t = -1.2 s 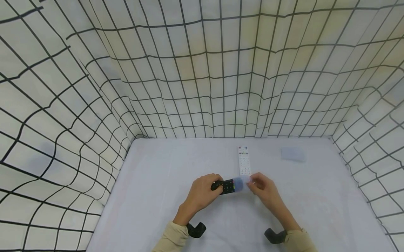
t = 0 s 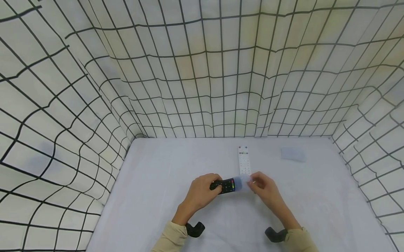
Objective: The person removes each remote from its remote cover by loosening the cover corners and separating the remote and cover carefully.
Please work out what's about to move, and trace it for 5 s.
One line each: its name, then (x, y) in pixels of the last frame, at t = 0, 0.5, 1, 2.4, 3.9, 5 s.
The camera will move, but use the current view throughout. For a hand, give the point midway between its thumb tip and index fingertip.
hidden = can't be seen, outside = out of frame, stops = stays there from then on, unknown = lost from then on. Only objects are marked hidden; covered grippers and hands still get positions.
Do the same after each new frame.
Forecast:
black remote control: (225, 186) (226, 186) (227, 186) (225, 185) (216, 191) (213, 191)
short translucent blue remote cover: (242, 182) (244, 182) (245, 182) (248, 180) (231, 157) (219, 147)
left hand: (214, 184) (214, 184) (215, 184) (213, 183) (206, 189) (202, 189)
right hand: (239, 180) (241, 180) (242, 180) (245, 179) (227, 155) (215, 145)

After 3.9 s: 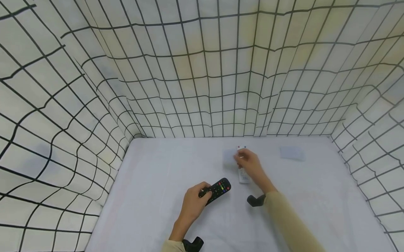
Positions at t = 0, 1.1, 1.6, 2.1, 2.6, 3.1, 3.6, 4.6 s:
black remote control: (215, 191) (212, 191) (213, 191) (212, 189) (212, 185) (210, 178) (213, 174) (219, 170)
short translucent blue remote cover: (230, 157) (218, 147) (219, 147) stops
left hand: (205, 189) (201, 189) (202, 189) (202, 187) (204, 180) (202, 174) (205, 170) (210, 167)
right hand: (226, 155) (214, 145) (216, 143) (217, 143) (221, 145) (220, 149) (216, 156) (216, 157)

